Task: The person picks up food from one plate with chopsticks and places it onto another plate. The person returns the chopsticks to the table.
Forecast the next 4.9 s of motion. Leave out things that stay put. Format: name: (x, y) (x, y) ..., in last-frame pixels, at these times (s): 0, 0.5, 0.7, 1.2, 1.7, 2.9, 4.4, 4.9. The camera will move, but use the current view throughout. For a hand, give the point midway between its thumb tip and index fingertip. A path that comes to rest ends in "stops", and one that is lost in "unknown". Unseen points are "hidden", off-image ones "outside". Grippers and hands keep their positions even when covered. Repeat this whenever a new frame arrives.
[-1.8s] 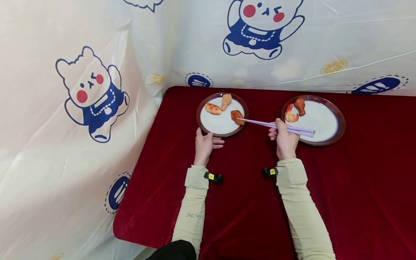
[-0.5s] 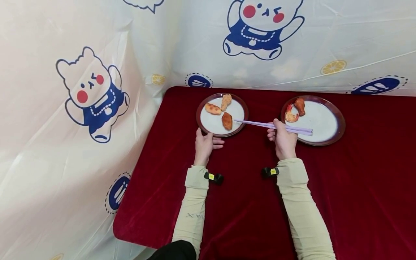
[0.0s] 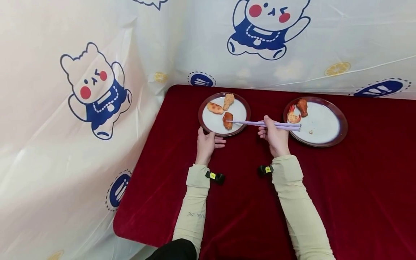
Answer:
pair of purple chopsticks: (263, 124) (245, 124) (245, 124) (254, 123) (260, 125) (262, 125) (260, 129) (263, 130)
dark brown chicken wing: (228, 121) (219, 124) (221, 126) (225, 125) (226, 127) (222, 130) (227, 121) (228, 122)
right hand: (257, 119) (235, 121) (236, 121) (247, 121) (253, 122) (250, 119) (250, 122) (256, 123)

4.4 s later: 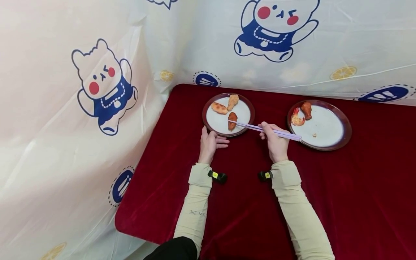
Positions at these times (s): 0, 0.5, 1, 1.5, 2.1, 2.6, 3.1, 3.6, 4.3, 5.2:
pair of purple chopsticks: (265, 130) (267, 132) (268, 131) (269, 132) (276, 129) (287, 126) (316, 123) (347, 123) (370, 130) (364, 139)
dark brown chicken wing: (232, 121) (233, 122) (233, 121) (234, 119) (241, 113) (249, 107) (275, 96) (304, 90) (330, 93) (327, 107)
right hand: (255, 123) (260, 124) (261, 125) (264, 124) (273, 122) (284, 119) (314, 114) (347, 114) (373, 122) (365, 131)

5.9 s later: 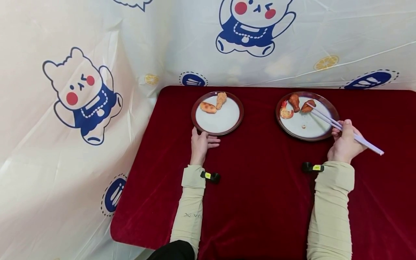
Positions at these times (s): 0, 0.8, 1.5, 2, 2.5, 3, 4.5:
pair of purple chopsticks: (344, 129) (345, 127) (344, 125) (340, 125) (339, 125) (339, 125) (224, 122)
right hand: (342, 119) (340, 117) (339, 116) (333, 115) (334, 114) (334, 114) (210, 120)

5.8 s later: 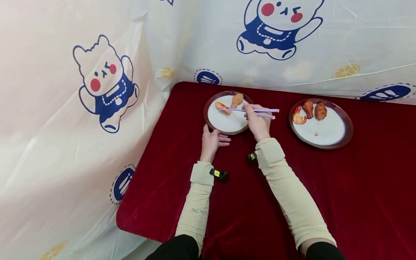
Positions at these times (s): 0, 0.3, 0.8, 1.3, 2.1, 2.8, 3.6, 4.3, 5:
pair of purple chopsticks: (248, 111) (255, 112) (245, 114) (243, 113) (238, 112) (241, 110) (239, 111) (235, 122) (251, 119)
light orange grilled chicken wing: (222, 108) (217, 112) (217, 111) (212, 109) (213, 107) (214, 115) (210, 117) (217, 121) (221, 120)
right hand: (237, 104) (245, 103) (236, 107) (236, 106) (228, 104) (230, 103) (230, 105) (218, 121) (238, 113)

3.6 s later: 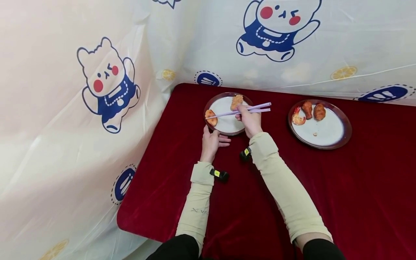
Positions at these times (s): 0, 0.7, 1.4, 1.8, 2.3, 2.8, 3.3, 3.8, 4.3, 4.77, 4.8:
pair of purple chopsticks: (239, 112) (234, 122) (250, 120) (256, 124) (264, 127) (270, 128) (271, 127) (271, 128) (272, 127) (277, 126) (277, 126)
light orange grilled chicken wing: (211, 118) (217, 121) (221, 121) (225, 122) (233, 119) (239, 118) (240, 118) (239, 118) (241, 117) (244, 114) (244, 114)
right hand: (230, 106) (218, 121) (238, 113) (250, 117) (260, 120) (267, 120) (267, 120) (268, 120) (269, 120) (274, 119) (274, 119)

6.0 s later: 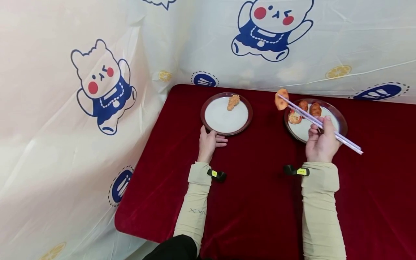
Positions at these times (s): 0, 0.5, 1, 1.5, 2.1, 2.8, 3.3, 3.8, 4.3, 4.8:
pair of purple chopsticks: (318, 123) (354, 129) (368, 135) (373, 142) (369, 145) (362, 143) (360, 142) (361, 141) (367, 139) (363, 138)
light orange grilled chicken wing: (281, 100) (316, 96) (330, 99) (338, 108) (335, 118) (331, 120) (331, 119) stops
right hand: (319, 116) (356, 121) (370, 128) (376, 136) (371, 139) (362, 134) (361, 133) (362, 132) (360, 126) (353, 126)

